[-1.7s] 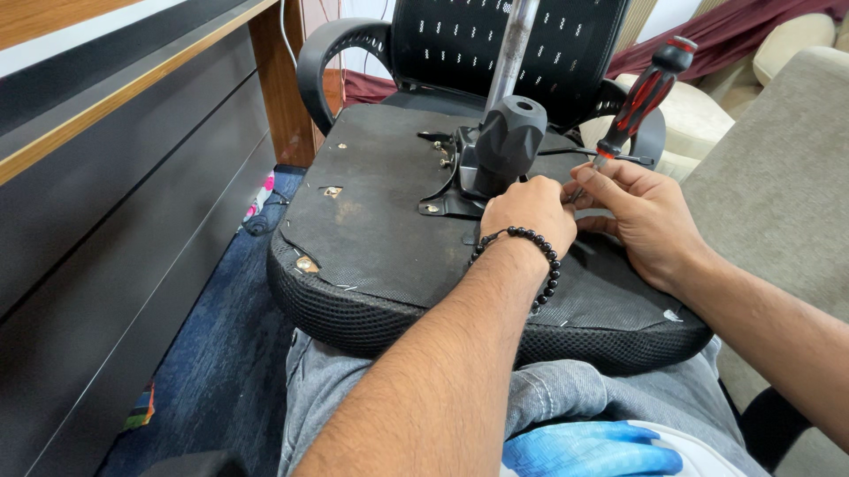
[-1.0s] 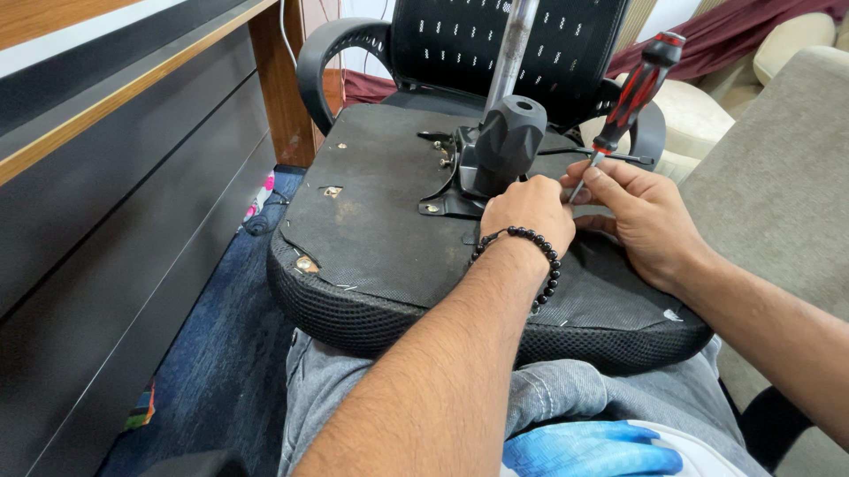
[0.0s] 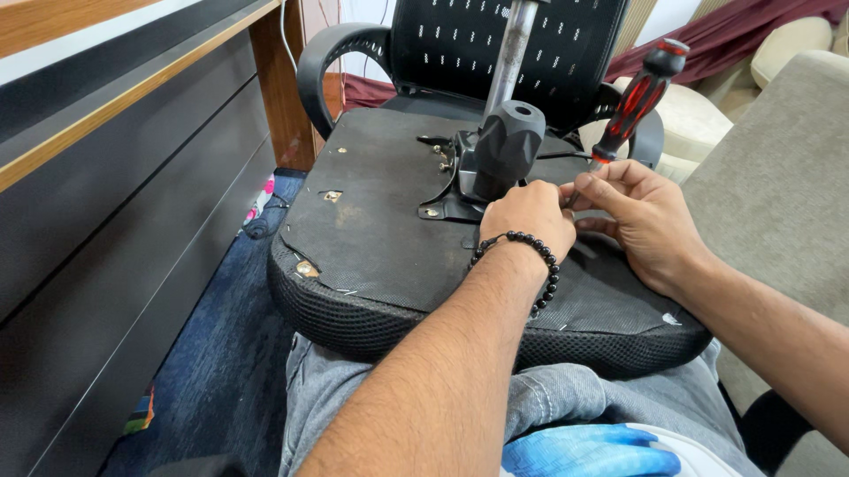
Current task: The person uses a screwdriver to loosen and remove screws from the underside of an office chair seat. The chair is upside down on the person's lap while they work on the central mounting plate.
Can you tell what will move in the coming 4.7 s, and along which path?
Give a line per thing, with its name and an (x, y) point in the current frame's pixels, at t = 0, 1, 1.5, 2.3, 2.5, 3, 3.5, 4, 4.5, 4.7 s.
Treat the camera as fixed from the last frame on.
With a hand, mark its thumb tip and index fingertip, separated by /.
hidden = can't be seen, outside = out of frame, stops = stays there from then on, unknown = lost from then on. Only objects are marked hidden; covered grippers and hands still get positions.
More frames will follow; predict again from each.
red and black screwdriver: (620, 127) (622, 126) (616, 124) (612, 126) (614, 127) (636, 135) (631, 132) stops

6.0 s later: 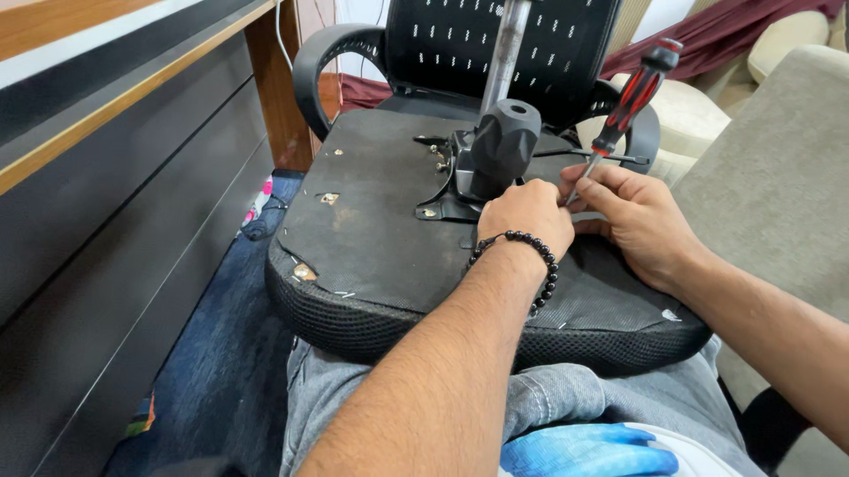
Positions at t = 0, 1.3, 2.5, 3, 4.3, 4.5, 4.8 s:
red and black screwdriver: (617, 123) (597, 124) (608, 124) (659, 171) (624, 135) (618, 130) (617, 121)
left hand: (562, 211)/(553, 210) (562, 210)/(550, 208) (572, 206)/(558, 204) (583, 217)/(564, 221) (593, 186)/(584, 180) (589, 177)/(578, 184) (594, 177)/(578, 182)
right hand: (582, 180)/(561, 179) (572, 187)/(560, 186) (597, 168)/(595, 153) (674, 130)/(712, 89) (648, 27)/(679, 92) (634, 17)/(669, 77) (636, 12)/(637, 30)

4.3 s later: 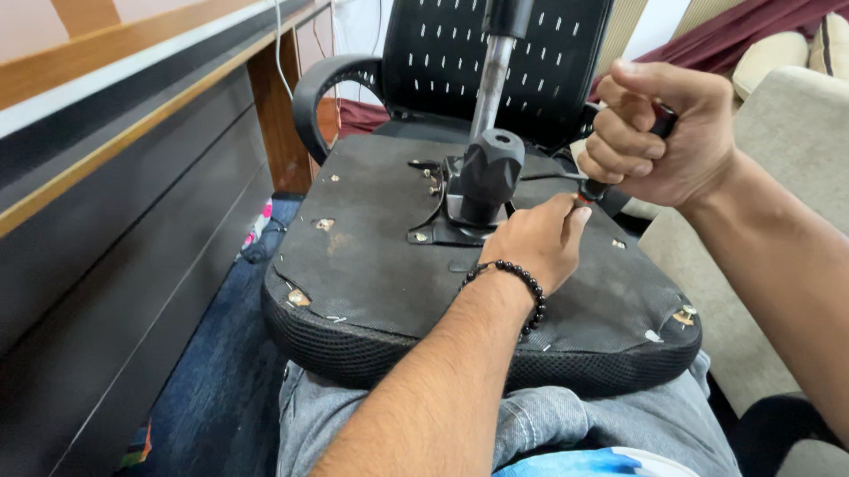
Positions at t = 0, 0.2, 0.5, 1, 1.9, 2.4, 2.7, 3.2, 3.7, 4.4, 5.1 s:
red and black screwdriver: (610, 167) (605, 162) (603, 154) (612, 163) (608, 164) (586, 161) (569, 155) (569, 155) (600, 169) (566, 170) (570, 166)
left hand: (584, 214)/(577, 207) (581, 205)/(571, 211) (586, 205)/(571, 208) (593, 218)/(567, 220) (575, 217)/(563, 221) (566, 214)/(559, 219) (565, 208)/(555, 219) (569, 199)/(556, 221) (584, 207)/(565, 223) (573, 204)/(557, 223) (567, 216)/(556, 222)
right hand: (628, 67)/(661, 127) (615, 57)/(651, 112) (616, 53)/(619, 69) (688, 55)/(645, 113) (674, 53)/(638, 110) (621, 69)/(605, 83) (585, 65)/(562, 60) (590, 76)/(583, 63) (586, 80)/(620, 105) (591, 97)/(588, 108) (593, 88)/(587, 99)

